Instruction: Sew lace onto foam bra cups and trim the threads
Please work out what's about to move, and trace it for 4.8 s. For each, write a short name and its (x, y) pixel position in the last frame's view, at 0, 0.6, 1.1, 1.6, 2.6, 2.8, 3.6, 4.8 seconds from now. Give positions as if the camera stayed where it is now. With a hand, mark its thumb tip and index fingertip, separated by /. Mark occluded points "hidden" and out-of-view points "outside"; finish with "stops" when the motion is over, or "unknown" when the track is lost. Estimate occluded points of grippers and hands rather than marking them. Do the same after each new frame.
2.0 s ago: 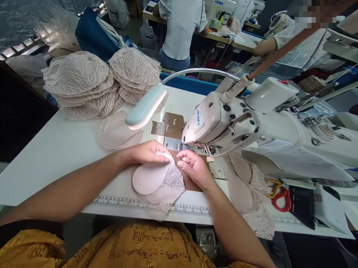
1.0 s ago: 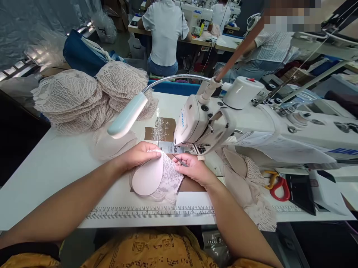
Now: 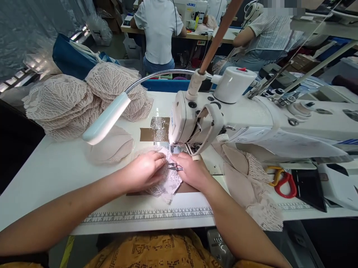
pale pink foam bra cup with lace: (162, 177) (156, 169) (155, 158) (153, 152) (153, 148) (153, 147) (151, 143) (150, 202)
left hand: (164, 172)/(168, 163) (152, 166)/(169, 154) (152, 160)/(167, 153) (166, 170)/(171, 163) (163, 169)/(171, 160) (164, 168)/(171, 157) (151, 154)/(152, 154) (161, 176)/(160, 174)
right hand: (179, 167)/(168, 159) (180, 167)/(171, 162) (177, 169)/(169, 162) (179, 165)/(169, 158) (178, 168)/(170, 160) (178, 167)/(170, 158) (175, 162)/(168, 155) (166, 172)/(160, 160)

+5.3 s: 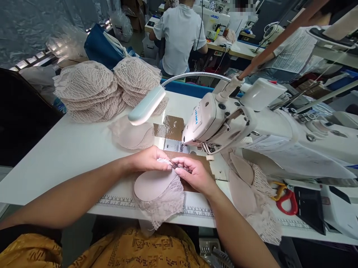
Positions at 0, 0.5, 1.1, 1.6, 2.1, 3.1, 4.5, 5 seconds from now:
pale pink foam bra cup with lace: (158, 193) (158, 195) (166, 193) (165, 195) (164, 198) (161, 198) (159, 197) (161, 191)
pale pink foam bra cup with lace: (133, 134) (133, 134) (133, 134) (133, 134) (133, 134) (133, 134) (133, 134) (146, 142)
left hand: (173, 169)/(170, 172) (170, 174)/(170, 174) (159, 165)/(160, 158) (173, 167)/(171, 170) (173, 171)/(168, 176) (174, 173)/(174, 165) (171, 173)/(170, 174) (148, 139)/(148, 125)
right hand: (175, 169)/(170, 162) (170, 169)/(169, 160) (173, 168)/(176, 174) (178, 167)/(175, 163) (173, 172)/(170, 169) (175, 167)/(171, 156) (173, 170)/(174, 160) (173, 171)/(171, 169)

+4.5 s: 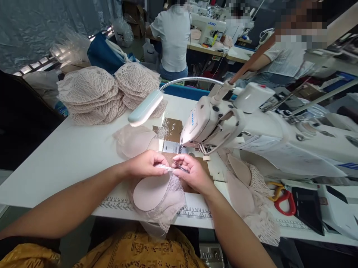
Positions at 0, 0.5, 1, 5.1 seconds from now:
pale pink foam bra cup with lace: (158, 197) (161, 192) (164, 194) (191, 201)
pale pink foam bra cup with lace: (136, 142) (145, 144) (136, 155) (148, 186)
small metal thread snips: (181, 167) (173, 170) (166, 186) (172, 165)
left hand: (169, 173)/(168, 175) (147, 141)/(147, 127) (151, 145)/(147, 145) unknown
right hand: (171, 171)/(172, 162) (171, 172)/(170, 170) (170, 190)/(168, 188) (164, 169)/(164, 169)

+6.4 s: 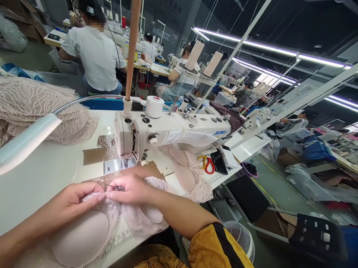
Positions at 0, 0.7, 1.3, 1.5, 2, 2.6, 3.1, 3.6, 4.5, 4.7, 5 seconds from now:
left hand: (103, 196)/(97, 206) (102, 197)/(96, 207) (102, 198)/(96, 207) (101, 197)/(95, 207) (101, 199)/(96, 208) (100, 197)/(93, 208) (100, 200)/(93, 208) stops

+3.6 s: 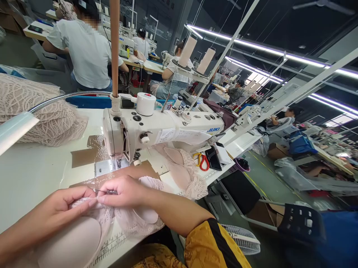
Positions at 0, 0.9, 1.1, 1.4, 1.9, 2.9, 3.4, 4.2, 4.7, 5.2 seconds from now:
pale pink foam bra cup with lace: (76, 238) (76, 238) (76, 238) (76, 238) (76, 237) (77, 237) (76, 239) (62, 245) (60, 246) (54, 254)
small metal thread snips: (106, 192) (106, 193) (107, 193) (107, 192) (107, 192) (107, 193) (107, 192) (110, 187) (110, 186) (104, 181)
left hand: (92, 206)/(85, 214) (91, 206)/(85, 214) (91, 206)/(86, 214) (90, 207)/(85, 215) (92, 204)/(85, 215) (95, 201)/(87, 214) (93, 203)/(87, 214) (72, 204)/(82, 196) (94, 201)/(95, 193) (91, 202)/(93, 207)
right hand: (100, 201)/(101, 202) (100, 201)/(101, 203) (100, 201)/(101, 203) (100, 201)/(101, 202) (99, 201)/(101, 202) (100, 201)/(101, 202) (99, 201)/(103, 202) (100, 193)/(106, 197) (99, 194)/(101, 194) (104, 181)/(99, 186)

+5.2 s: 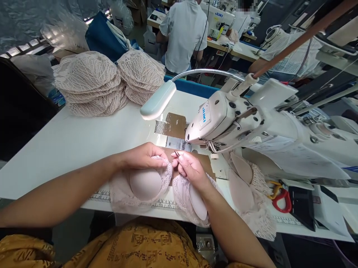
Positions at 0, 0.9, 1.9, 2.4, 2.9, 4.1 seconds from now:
pale pink foam bra cup with lace: (143, 185) (143, 181) (144, 187) (145, 187) (149, 178) (156, 180)
small metal thread snips: (177, 155) (176, 160) (174, 160) (176, 165) (177, 164) (182, 160)
left hand: (168, 166)/(166, 170) (166, 160)/(166, 164) (169, 167)/(165, 173) (168, 165)/(164, 170) (155, 153)/(147, 158) (172, 162)/(172, 159)
right hand: (180, 155)/(171, 155) (172, 161)/(171, 161) (171, 162)/(171, 160) (168, 168)/(166, 160) (171, 168)/(168, 164) (173, 163)/(175, 165)

